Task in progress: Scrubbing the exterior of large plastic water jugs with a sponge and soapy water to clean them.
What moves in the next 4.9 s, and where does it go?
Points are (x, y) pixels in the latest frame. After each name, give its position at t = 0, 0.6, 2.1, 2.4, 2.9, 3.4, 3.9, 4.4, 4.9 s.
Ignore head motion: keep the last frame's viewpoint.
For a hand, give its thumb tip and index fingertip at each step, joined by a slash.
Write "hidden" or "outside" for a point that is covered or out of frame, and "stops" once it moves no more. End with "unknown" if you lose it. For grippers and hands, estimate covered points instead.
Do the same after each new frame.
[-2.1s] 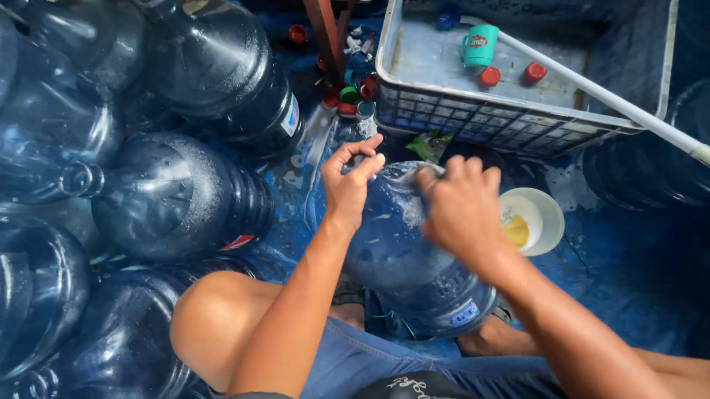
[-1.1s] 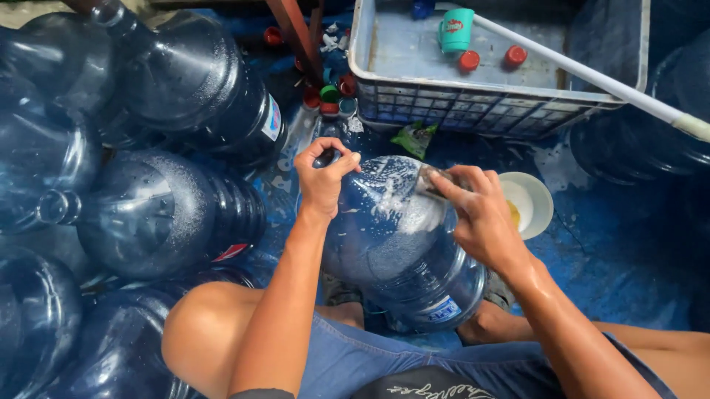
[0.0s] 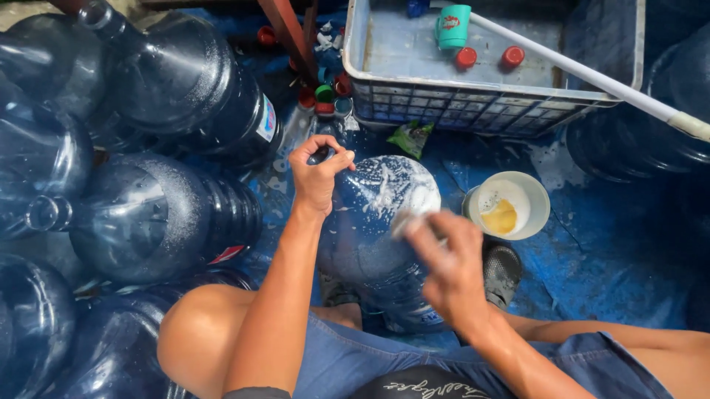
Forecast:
large blue plastic water jug: (379, 233) (386, 247) stops
small scrub brush: (410, 224) (425, 198) (442, 232) (424, 243) (437, 199) (410, 196) (405, 209) (418, 176) (393, 160)
left hand: (355, 152)/(340, 149) (356, 158)/(345, 154) (354, 160)/(346, 163) (354, 160)/(345, 163) (358, 162)/(348, 157) (358, 161)/(348, 156) (353, 164)/(344, 158) (352, 164)/(341, 159) (357, 162)/(349, 158)
right hand: (450, 247)/(429, 220) (457, 233)/(425, 195) (457, 258)/(450, 231) (454, 265)/(429, 243) (465, 229)/(445, 193) (445, 215)/(401, 186) (447, 228)/(405, 203) (436, 192)/(415, 163) (410, 162)/(382, 156)

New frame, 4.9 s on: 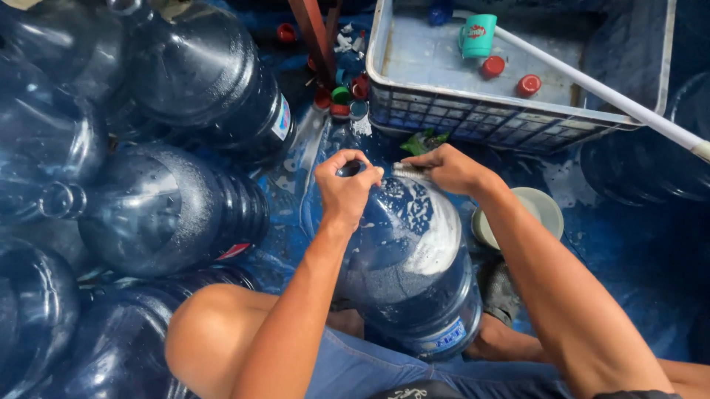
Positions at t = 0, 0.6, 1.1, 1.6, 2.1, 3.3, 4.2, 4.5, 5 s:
large blue plastic water jug: (404, 257) (410, 252) (424, 248) (411, 260) (407, 259) (407, 257) (405, 258) (398, 256) (404, 256)
small scrub brush: (413, 171) (520, 207) (530, 202) (453, 205) (413, 257) (396, 202) (445, 236) (441, 244) (462, 214)
left hand: (380, 171)/(373, 166) (378, 168)/(369, 164) (404, 188)/(383, 176) (390, 176)/(373, 174) (394, 175)/(382, 177) (386, 152)/(375, 163) (375, 185)/(372, 172) stops
right hand: (430, 174)/(402, 165) (522, 216)/(520, 202) (542, 211)/(536, 200) (481, 219)/(448, 198) (482, 266)/(415, 260) (394, 227)/(397, 196) (472, 261)/(436, 225) (465, 265)/(443, 241) (472, 238)/(470, 206)

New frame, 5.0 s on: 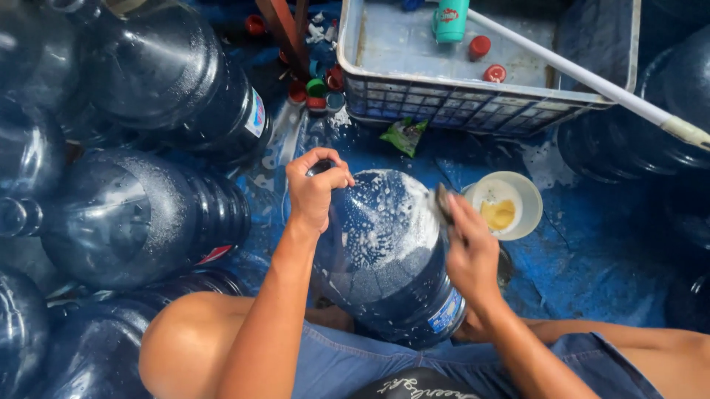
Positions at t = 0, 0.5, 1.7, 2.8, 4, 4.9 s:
small scrub brush: (443, 204) (423, 195) (413, 249) (426, 237) (490, 217) (422, 234)
left hand: (347, 182)/(343, 167) (348, 183)/(343, 169) (347, 181)/(346, 169) (347, 191)/(338, 174) (345, 186)/(335, 172) (338, 186)/(334, 179)
right hand: (453, 227)/(450, 196) (446, 217)/(429, 190) (458, 283)/(418, 246) (467, 268)/(429, 235) (488, 229)/(494, 220) (449, 256)/(426, 233)

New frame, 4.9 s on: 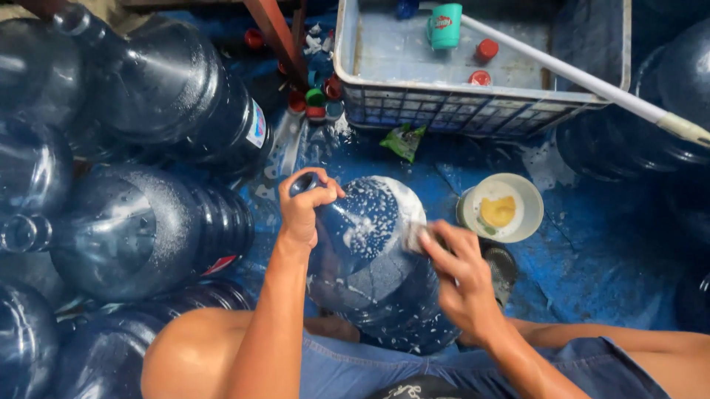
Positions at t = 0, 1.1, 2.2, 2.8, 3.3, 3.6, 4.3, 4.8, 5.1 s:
large blue plastic water jug: (374, 255) (374, 257) (376, 257) (384, 258) (384, 257) (382, 257) (389, 253) (383, 258) (382, 256)
small scrub brush: (418, 237) (397, 254) (420, 233) (430, 195) (387, 189) (397, 176) (492, 207) (416, 220) (419, 195)
left hand: (334, 193)/(329, 186) (348, 195)/(339, 180) (341, 200)/(333, 183) (349, 198)/(343, 181) (351, 197)/(344, 179) (353, 197)/(347, 180) (353, 177)/(338, 174) (340, 192)/(328, 181) (341, 188)/(331, 178)
right hand: (446, 258)/(422, 236) (438, 289)/(392, 252) (442, 251)/(418, 231) (455, 218)/(426, 187) (424, 203)/(377, 194) (430, 189)/(388, 171) (494, 220)/(492, 209) (452, 239)/(421, 215) (445, 217)/(421, 191)

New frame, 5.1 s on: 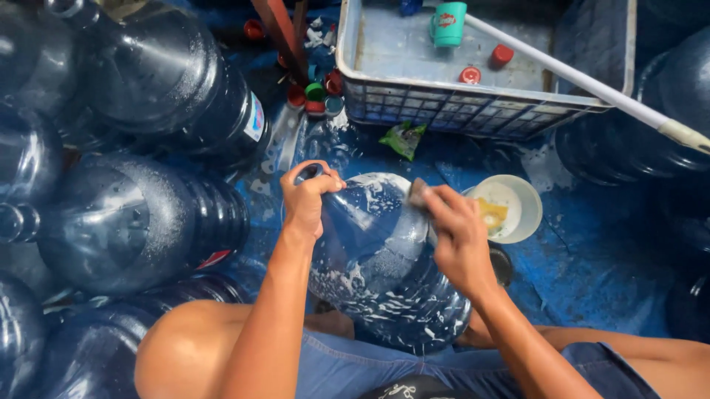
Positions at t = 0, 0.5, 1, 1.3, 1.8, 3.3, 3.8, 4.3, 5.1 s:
small scrub brush: (419, 195) (407, 220) (415, 186) (399, 213) (384, 202) (424, 208) (419, 238) (427, 199) (485, 210)
left hand: (340, 186)/(330, 175) (344, 188)/(335, 177) (347, 185)/(339, 175) (356, 186)/(347, 173) (359, 186)/(353, 176) (339, 190)/(331, 178) (343, 191)/(334, 180) (347, 191)/(339, 180) (352, 177)/(336, 174)
right hand: (445, 218)/(422, 191) (450, 251)/(408, 217) (451, 212)/(416, 179) (448, 246)/(396, 210) (428, 229)/(375, 201) (439, 230)/(429, 206) (453, 259)/(422, 235) (456, 220)/(428, 192) (486, 218)/(483, 210)

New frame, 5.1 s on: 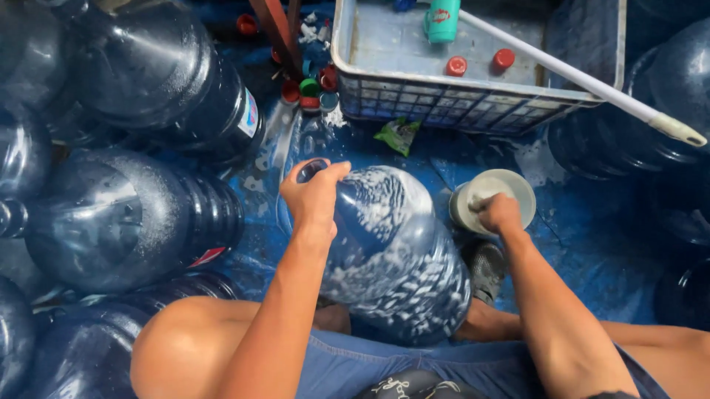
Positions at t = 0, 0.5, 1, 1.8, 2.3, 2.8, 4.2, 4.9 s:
large blue plastic water jug: (386, 248) (376, 248) (376, 248) (381, 247) (379, 245) (377, 247) (372, 253) (384, 253)
small scrub brush: (479, 205) (418, 203) (392, 265) (381, 281) (445, 222) (437, 217) (434, 248) (415, 175)
left hand: (348, 169)/(332, 167) (342, 172)/(328, 167) (342, 180)/(334, 176) (351, 179)/(342, 177) (346, 181)/(337, 179) (350, 188)/(338, 176) (345, 197)/(332, 180) (346, 196)/(335, 180)
right hand: (481, 213)/(478, 205) (447, 228)/(423, 203) (441, 303)/(397, 267) (410, 322)/(386, 286) (454, 246)/(451, 220) (449, 244)/(445, 219) (449, 271)/(438, 249) (429, 187)/(407, 162)

